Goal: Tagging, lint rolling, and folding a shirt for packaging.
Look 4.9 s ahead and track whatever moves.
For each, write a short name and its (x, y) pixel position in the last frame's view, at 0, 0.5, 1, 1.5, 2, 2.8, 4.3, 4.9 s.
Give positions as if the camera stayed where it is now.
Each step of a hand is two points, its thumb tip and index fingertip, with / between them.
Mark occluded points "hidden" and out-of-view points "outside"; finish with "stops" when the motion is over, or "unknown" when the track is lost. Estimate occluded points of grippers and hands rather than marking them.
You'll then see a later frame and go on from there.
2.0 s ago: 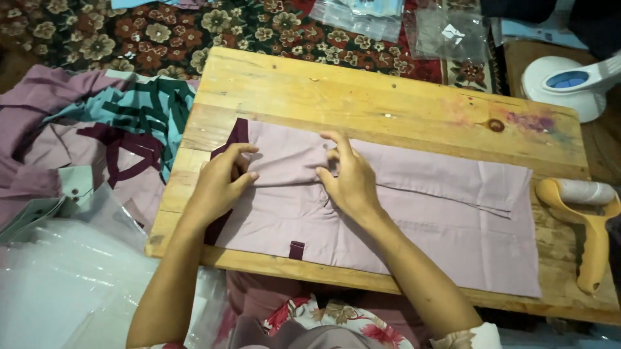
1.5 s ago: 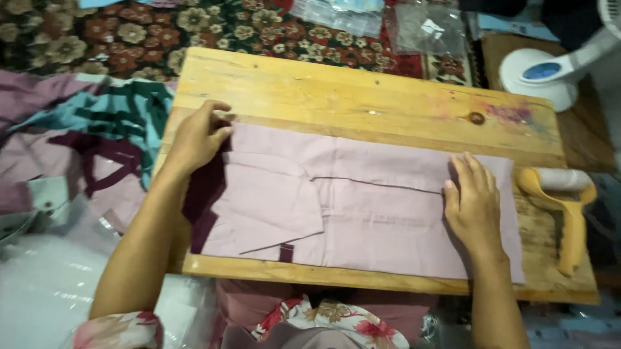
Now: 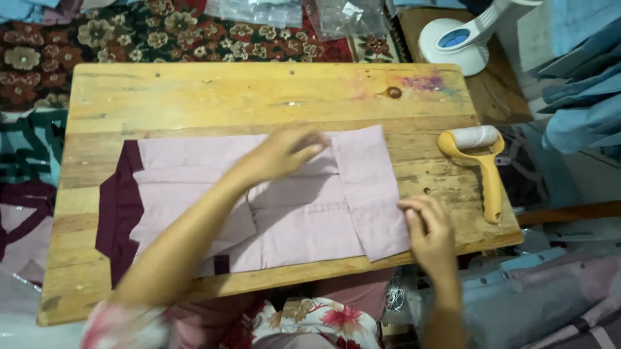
pink shirt with maroon collar: (267, 204) (265, 192) (309, 207) (282, 218) (230, 206) (293, 211) (310, 117) (293, 223)
left hand: (316, 150)/(325, 145) (386, 139)/(393, 127) (425, 171)/(425, 135) (398, 158)/(405, 147) (167, 181)/(175, 160) (200, 183)/(216, 175) (230, 140)/(228, 147) (245, 227)/(253, 197)
right hand: (409, 213)/(401, 205) (403, 230)/(410, 215) (438, 218)/(451, 220) (379, 241)/(388, 238) (165, 296)/(153, 286) (299, 303)/(294, 290) (399, 136)/(386, 134) (348, 214)/(353, 173)

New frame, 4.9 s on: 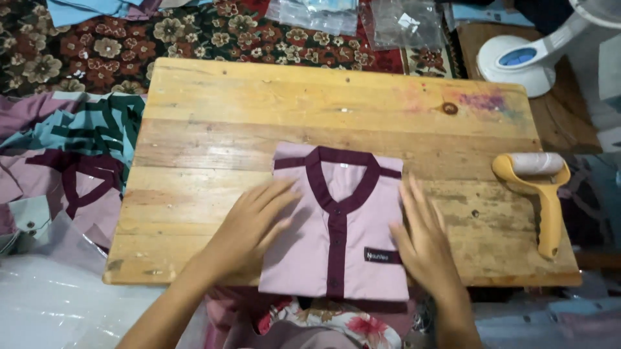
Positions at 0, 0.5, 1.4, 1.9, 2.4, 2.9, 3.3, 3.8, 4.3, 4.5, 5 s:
pink shirt with maroon collar: (336, 223) (337, 222) (342, 225) (339, 217) (335, 215) (341, 218) (335, 204) (335, 203) (336, 202) (335, 199) (339, 202)
left hand: (291, 220)/(300, 192) (294, 160)/(296, 151) (281, 169)/(302, 163) (286, 163)/(281, 136) (284, 190)/(275, 147) (288, 270)/(280, 236) (302, 251)/(304, 215) (329, 186)/(329, 184) (333, 191)/(331, 189) (333, 191)/(332, 186) (338, 191)/(336, 190)
right hand: (392, 223)/(402, 182) (384, 190)/(390, 175) (391, 187)/(394, 157) (398, 178)/(409, 150) (399, 199)/(411, 176) (400, 299)/(404, 282) (380, 244)/(378, 217) (337, 197)/(340, 194) (337, 199)/(342, 196) (337, 195)/(343, 196) (341, 197)/(346, 190)

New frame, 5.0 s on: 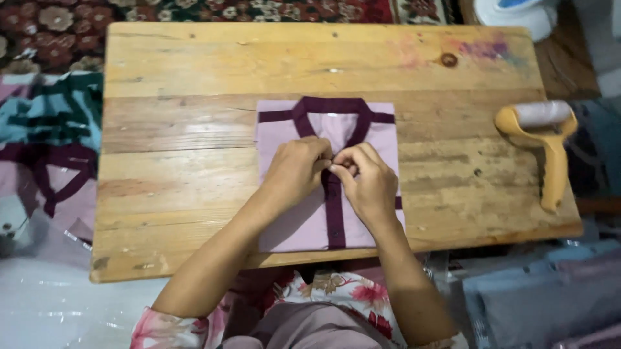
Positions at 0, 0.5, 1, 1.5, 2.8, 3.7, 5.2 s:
white tag string: hidden hidden hidden hidden (373, 207) (375, 205) (327, 162)
left hand: (328, 166)/(326, 164) (324, 161)/(327, 156) (328, 170)/(324, 161) (326, 178)/(333, 157) (365, 209)/(366, 200) (356, 185)/(355, 182) (321, 162)/(313, 156)
right hand: (331, 171)/(336, 164) (339, 168)/(337, 162) (406, 191)/(408, 177) (412, 297)/(416, 295) (375, 210)/(382, 206) (366, 189)/(367, 185) (331, 165)/(335, 167)

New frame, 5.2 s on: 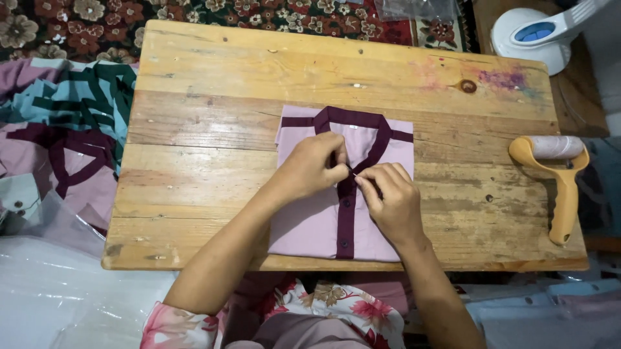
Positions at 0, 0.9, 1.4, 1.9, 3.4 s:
left hand: (346, 173)/(339, 166) (353, 158)/(353, 155) (357, 164)/(363, 156) (355, 154)/(356, 149) (342, 150)/(348, 144)

